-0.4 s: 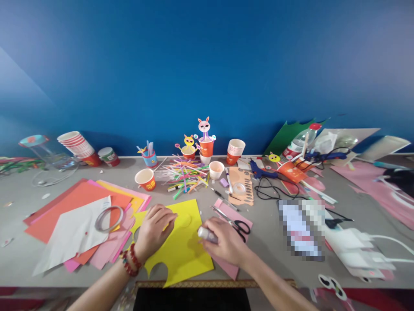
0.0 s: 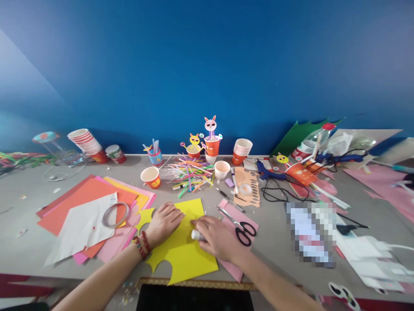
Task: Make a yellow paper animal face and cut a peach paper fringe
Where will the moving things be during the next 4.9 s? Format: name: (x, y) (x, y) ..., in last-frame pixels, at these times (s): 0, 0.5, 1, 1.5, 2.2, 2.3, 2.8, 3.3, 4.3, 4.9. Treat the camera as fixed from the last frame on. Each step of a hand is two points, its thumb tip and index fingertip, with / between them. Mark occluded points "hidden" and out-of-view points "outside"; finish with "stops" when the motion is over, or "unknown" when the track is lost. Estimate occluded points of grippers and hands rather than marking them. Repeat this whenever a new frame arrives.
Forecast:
white glue stick: (198, 235) (199, 235) (198, 234) (198, 234) (202, 230) (207, 223) (239, 244) (233, 255) (228, 243) (226, 248)
small pink paper eye: hidden hidden hidden hidden hidden hidden hidden hidden (210, 235) (219, 238)
left hand: (182, 218)/(185, 218) (184, 218)/(187, 218) (184, 219)/(187, 221) (182, 221)/(187, 220) (180, 221)/(185, 213) (178, 215)/(178, 216) (196, 240)/(202, 229) (198, 233)/(196, 236) (206, 232)/(212, 232) (204, 254)/(221, 240)
right hand: (200, 241)/(193, 229) (200, 241)/(193, 228) (200, 241)/(195, 229) (200, 241)/(194, 228) (202, 236)/(198, 228) (204, 228)/(201, 223) (236, 247)/(236, 244) (243, 262)/(233, 257) (218, 242)/(218, 240) (217, 250)/(218, 250)

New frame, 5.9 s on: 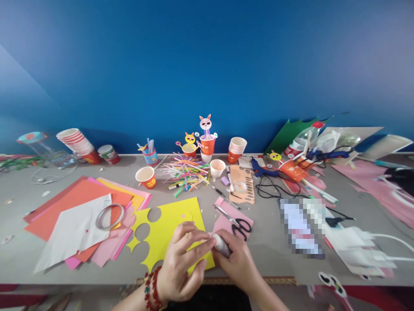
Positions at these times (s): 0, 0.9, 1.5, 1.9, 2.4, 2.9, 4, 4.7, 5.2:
white glue stick: (221, 245) (220, 243) (220, 240) (219, 240) (222, 237) (205, 243) (202, 210) (193, 208) (192, 208)
small pink paper eye: (212, 236) (211, 235) (212, 233) (210, 233) (205, 230) hidden hidden (187, 216) hidden
left hand: (199, 258)/(217, 241) (200, 253)/(213, 238) (203, 244)/(213, 238) (204, 239)/(211, 237) (201, 228)/(204, 232) (183, 215)/(187, 218) (182, 226)/(187, 223) (182, 235)/(187, 225) (184, 234)/(189, 222)
right hand: (215, 250)/(211, 248) (215, 248)/(213, 248) (214, 243)/(216, 247) (215, 244)/(215, 246) (212, 238)/(213, 242) (207, 249)/(197, 240) (194, 217)/(199, 215) (187, 215)/(191, 210) (188, 214)/(191, 208)

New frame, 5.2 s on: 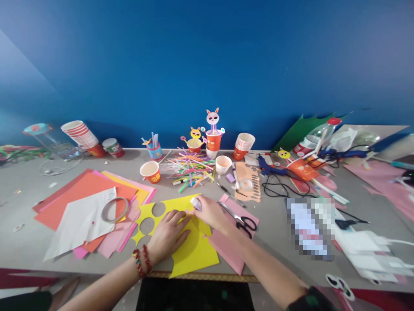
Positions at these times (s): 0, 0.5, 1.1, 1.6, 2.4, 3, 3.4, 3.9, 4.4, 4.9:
white glue stick: (196, 204) (196, 205) (195, 205) (201, 201) (250, 227) (260, 196) (232, 179) (223, 222) (221, 240) (217, 241)
purple glue stick cap: (231, 178) (231, 178) (231, 178) (231, 178) (231, 178) (231, 178) (223, 196) (209, 226) (198, 220) (207, 230)
left hand: (188, 230)/(193, 218) (190, 230)/(194, 216) (190, 230)/(194, 215) (195, 235)/(195, 213) (181, 215)/(181, 217) (198, 211)/(196, 217) (189, 211)/(185, 217) (205, 236)/(211, 224) (194, 220)/(198, 213) (204, 233)/(204, 223)
right hand: (192, 210)/(195, 204) (194, 210)/(195, 204) (195, 211)/(195, 205) (198, 205)/(199, 204) (238, 225)/(238, 221) (251, 196)/(253, 195) (232, 182)/(233, 178) (213, 225)/(219, 224) (210, 243)/(210, 221) (209, 245)/(208, 213)

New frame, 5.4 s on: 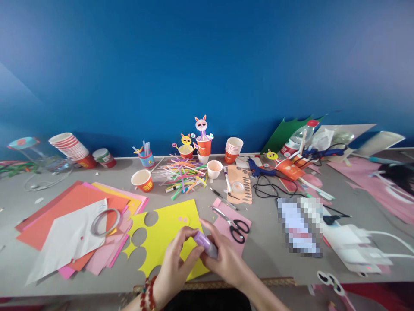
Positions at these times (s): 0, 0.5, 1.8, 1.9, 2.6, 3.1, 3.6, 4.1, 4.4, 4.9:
white glue stick: (210, 248) (223, 216) (223, 177) stops
purple glue stick cap: (201, 239) (218, 208) (225, 171) stops
yellow sheet with round holes: (163, 235) (163, 235) (179, 232) (182, 240) (192, 237) (196, 239) (196, 239) (196, 239) (196, 239) (194, 243)
white marker with purple band: (227, 181) (227, 181) (227, 181) (227, 181) (227, 181) (230, 176) (232, 172) (234, 169) (245, 173) (223, 198)
left hand: (197, 245)/(197, 233) (192, 233)/(189, 211) (184, 258)/(192, 245) (181, 268)/(189, 240) (192, 274)/(200, 233) (199, 271)/(205, 231) (197, 276)/(202, 235) (197, 275)/(201, 236) (200, 277)/(201, 234) (201, 276)/(201, 233)
right hand: (204, 253)/(199, 220) (217, 217)/(215, 217) (226, 203)/(224, 194) (224, 218)/(221, 205) (237, 240)/(228, 223) (230, 184)/(233, 183) (230, 181)/(232, 181) (237, 173)/(235, 175) (246, 177)/(245, 180) (234, 209)/(232, 212)

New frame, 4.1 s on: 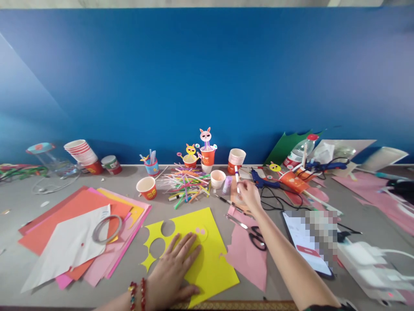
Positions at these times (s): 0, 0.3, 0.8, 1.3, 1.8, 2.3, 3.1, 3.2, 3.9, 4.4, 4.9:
white marker with purple band: (237, 180) (248, 183) (226, 208) (212, 227) (219, 239) (219, 239) (220, 203) (221, 203) stops
white marker with black band: (180, 195) (180, 195) (180, 195) (180, 195) (180, 195) (180, 195) (180, 195) (181, 196) (209, 223) (244, 225) (211, 222)
left hand: (199, 293)/(203, 248) (202, 296)/(203, 246) (204, 294)/(203, 245) (194, 247)/(192, 227) (199, 243)/(200, 246) (201, 248)/(199, 250) (175, 198)/(174, 200) (172, 198)/(170, 200) (184, 221)/(184, 225) (190, 243)/(182, 265) (192, 256)/(198, 250)
right hand: (240, 183)/(238, 186) (250, 187)/(248, 191) (238, 220)/(236, 222) (220, 225)/(219, 228) (204, 236)/(208, 242) (200, 240)/(203, 247) (225, 210)/(228, 212) (223, 211)/(226, 211) (202, 222)/(199, 223) (234, 220)/(237, 230) (202, 227)/(206, 229)

